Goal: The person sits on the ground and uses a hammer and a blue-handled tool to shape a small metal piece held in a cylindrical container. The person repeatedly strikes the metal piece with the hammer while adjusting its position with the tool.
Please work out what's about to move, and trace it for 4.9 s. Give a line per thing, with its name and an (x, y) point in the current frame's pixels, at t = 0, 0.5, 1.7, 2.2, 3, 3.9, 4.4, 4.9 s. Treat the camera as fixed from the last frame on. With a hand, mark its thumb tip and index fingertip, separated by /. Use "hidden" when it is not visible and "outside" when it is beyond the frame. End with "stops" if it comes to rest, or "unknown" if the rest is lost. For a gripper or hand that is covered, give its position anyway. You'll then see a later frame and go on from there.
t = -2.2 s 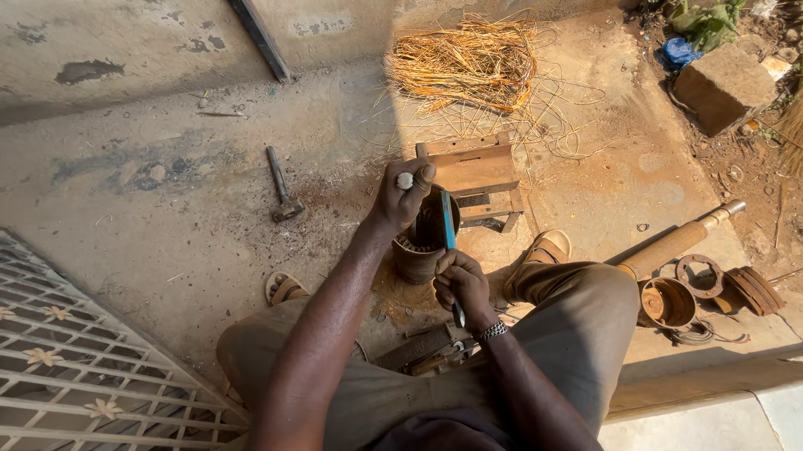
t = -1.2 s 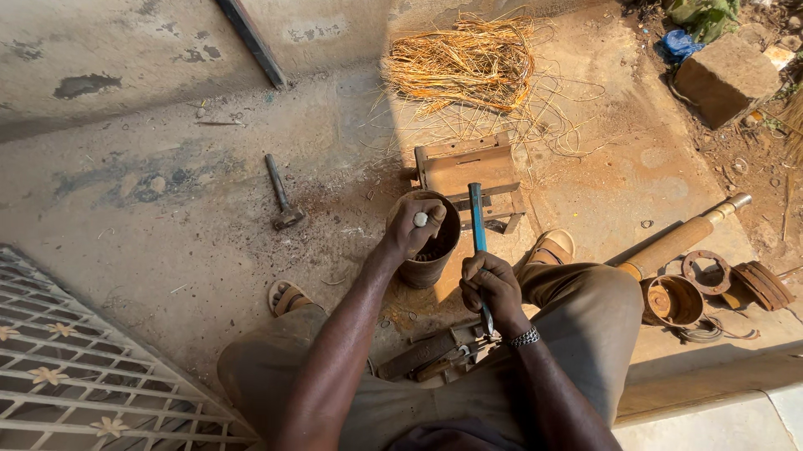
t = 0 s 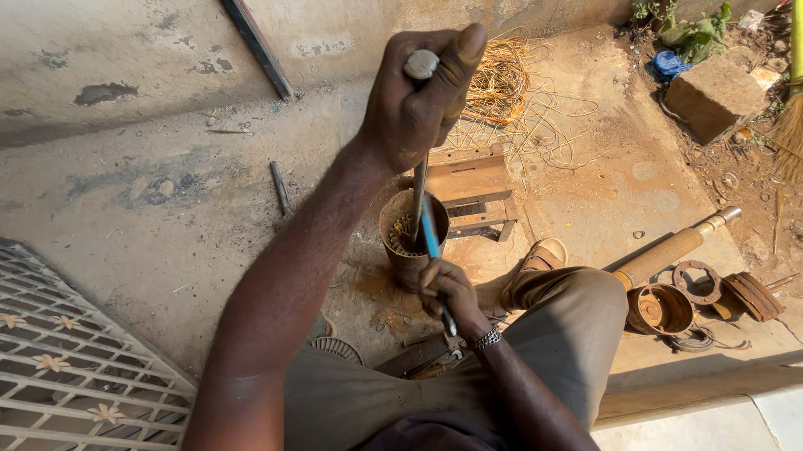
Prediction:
long steel rod: (420, 169) (403, 186) (419, 186) (410, 186) (412, 152) (413, 142) (406, 144) (382, 175)
blue chisel: (433, 257) (450, 256) (439, 257) (418, 269) (458, 264) (429, 266) (483, 233) (423, 269)
left hand: (463, 37)/(439, 99) (451, 58)/(435, 112) (465, 69)/(446, 115) (441, 80)/(425, 123) (441, 127)/(427, 164) (437, 115)/(427, 151) (437, 120)/(428, 155) (401, 149)/(401, 181)
right hand: (437, 271)/(431, 282) (439, 275)/(433, 281) (431, 274)/(426, 285) (402, 294)/(399, 305) (450, 279)/(445, 283) (424, 281)/(422, 289) (463, 246)/(463, 246) (412, 291)/(408, 297)

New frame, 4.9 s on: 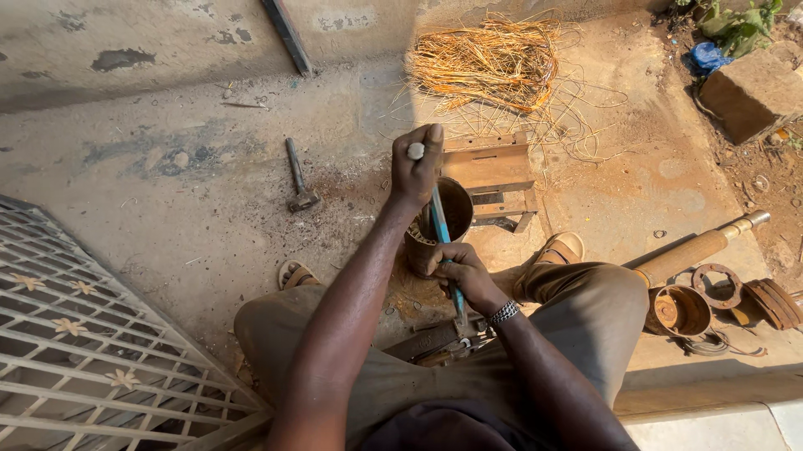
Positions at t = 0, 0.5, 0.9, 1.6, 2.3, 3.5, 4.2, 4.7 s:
long steel rod: (415, 153) (419, 206) (418, 199) (452, 158) (437, 151) (437, 154) (430, 179) (426, 178)
blue chisel: (445, 246) (510, 227) (490, 230) (501, 222) (518, 223) (480, 232) (450, 250) (466, 237)
left hand: (437, 127)/(433, 159) (441, 190)/(432, 212) (440, 178)/(427, 200) (455, 87)/(424, 131) (455, 38)/(441, 92) (468, 35)/(452, 91) (460, 72)/(444, 115) (455, 55)/(442, 98)
right hand: (434, 266)/(430, 271) (495, 243)/(492, 246) (476, 247)/(472, 249) (478, 231)/(474, 227) (505, 227)/(532, 202) (465, 247)/(470, 245) (439, 264)/(440, 263) (451, 249)/(451, 248)

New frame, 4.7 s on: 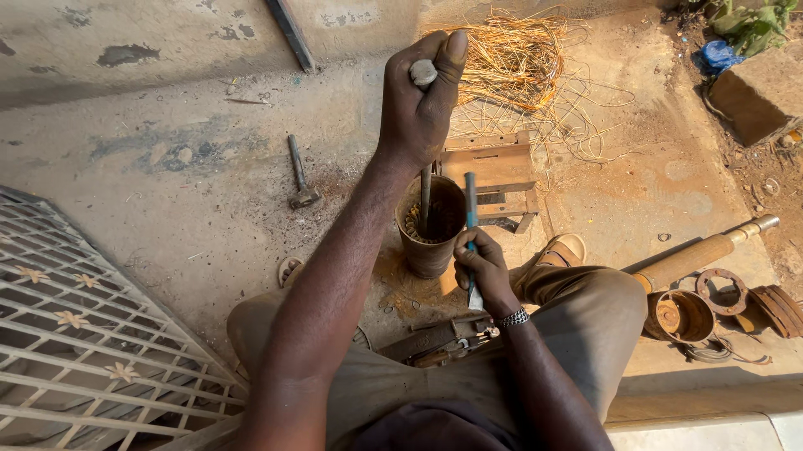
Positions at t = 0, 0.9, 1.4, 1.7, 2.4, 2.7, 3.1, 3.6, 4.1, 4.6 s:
long steel rod: (427, 173) (407, 175) (484, 91) (423, 184) (450, 213) (433, 214) (451, 165) (462, 150) (457, 152) (455, 152)
blue chisel: (472, 234) (507, 226) (479, 241) (517, 234) (523, 245) (523, 246) (516, 247) (504, 242) (497, 239) (545, 226)
left hand: (458, 43)/(445, 89) (416, 64)/(410, 108) (517, 66)/(493, 107) (448, 158)/(443, 181) (479, 197)/(461, 216) (460, 197)/(440, 219) (424, 154)/(410, 193) (430, 106)/(399, 153) (442, 46)/(412, 105) (469, 38)/(441, 107)
right hand: (456, 246)/(456, 246) (468, 237)/(466, 236) (457, 253)/(454, 253) (498, 246)/(498, 243) (514, 252)/(513, 252) (512, 254)/(512, 254) (503, 254)/(502, 253) (488, 250)/(486, 247) (479, 244)/(475, 242) (519, 230)/(524, 226)

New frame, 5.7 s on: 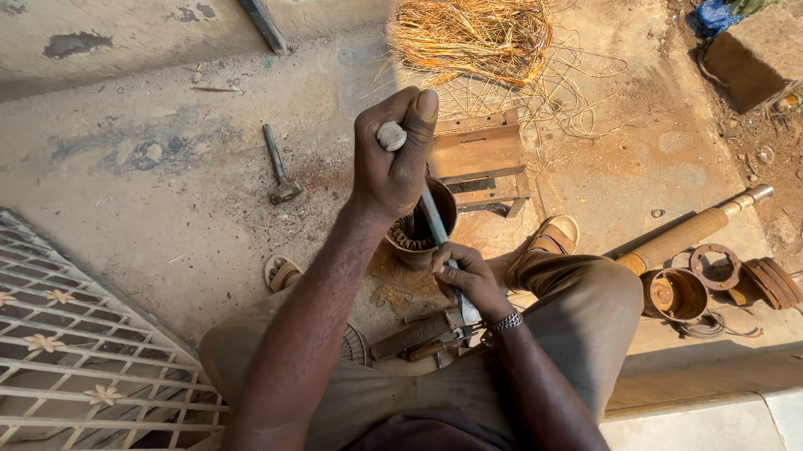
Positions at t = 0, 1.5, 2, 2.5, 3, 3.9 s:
long steel rod: (393, 138) (393, 202) (391, 147) (387, 156) (354, 196) (403, 181)
blue chisel: (444, 247) (477, 228) (482, 225) (484, 226) (483, 227) (469, 235)
left hand: (429, 102)/(419, 145) (397, 119)/(389, 158) (415, 113)/(410, 149) (412, 122)/(405, 158) (375, 151)/(377, 183) (419, 152)/(413, 180)
right hand: (437, 266)/(434, 270) (463, 241)/(466, 244) (466, 242)/(468, 245) (466, 243)/(466, 246) (465, 241)/(462, 244) (463, 254)/(460, 259)

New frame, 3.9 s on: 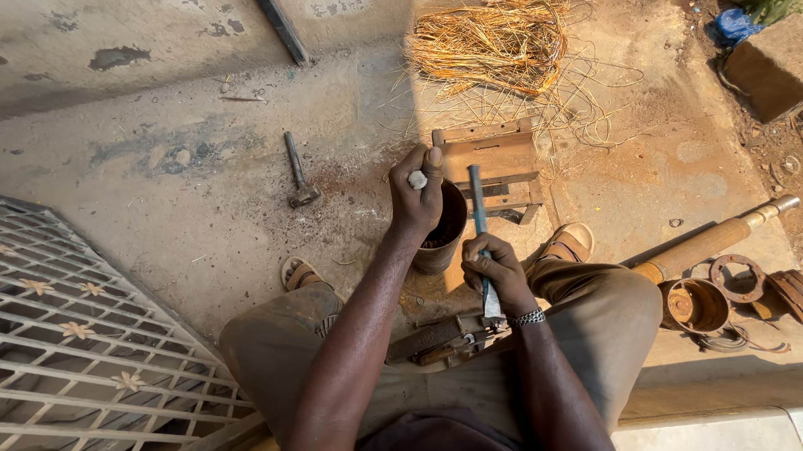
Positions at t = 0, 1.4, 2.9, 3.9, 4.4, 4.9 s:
long steel rod: (418, 180) (429, 251) (441, 190) (355, 161) (323, 120) (343, 113)
blue chisel: (482, 236) (473, 201) (487, 177) (517, 169) (518, 186) (524, 192)
left hand: (434, 152)/(428, 180) (444, 221)/(432, 240) (443, 141)/(439, 160) (181, 124)/(285, 151) (286, 109)/(330, 130) (335, 96)/(350, 121)
right hand: (475, 254)/(473, 258) (481, 245)/(450, 221) (449, 209)/(456, 186) (489, 181)/(535, 136) (508, 203)/(525, 160) (515, 207)/(530, 168)

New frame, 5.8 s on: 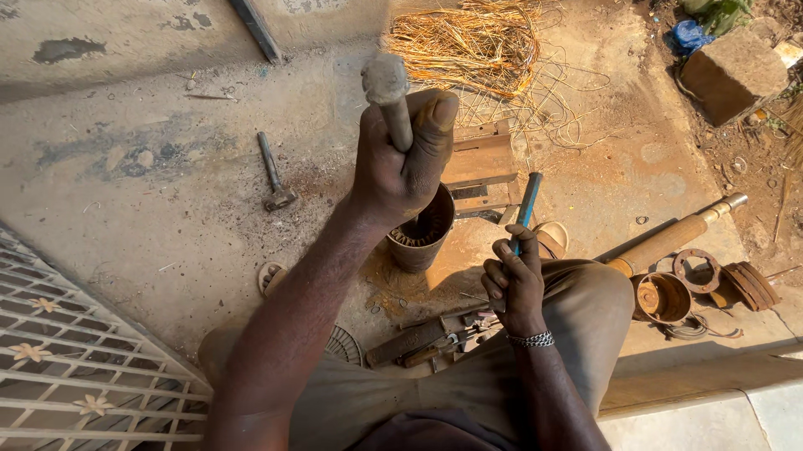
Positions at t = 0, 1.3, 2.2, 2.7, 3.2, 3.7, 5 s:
long steel rod: (399, 125) (378, 115) (374, 165) (391, 169) (381, 204) (408, 201) (370, 143)
blue chisel: (518, 232) (487, 242) (492, 232) (457, 235) (436, 260) (476, 238) (484, 232)
left hand: (447, 112)/(435, 151) (426, 90)/(421, 140) (395, 139)/(395, 174) (418, 150)/(410, 181) (413, 184)/(402, 196) (433, 194)/(419, 216) (358, 168)/(382, 169)
right hand: (504, 247)/(510, 227) (483, 261)/(502, 224) (488, 245)/(504, 209) (455, 251)/(462, 214) (428, 277)/(435, 237) (467, 252)/(484, 216) (472, 244)/(492, 210)

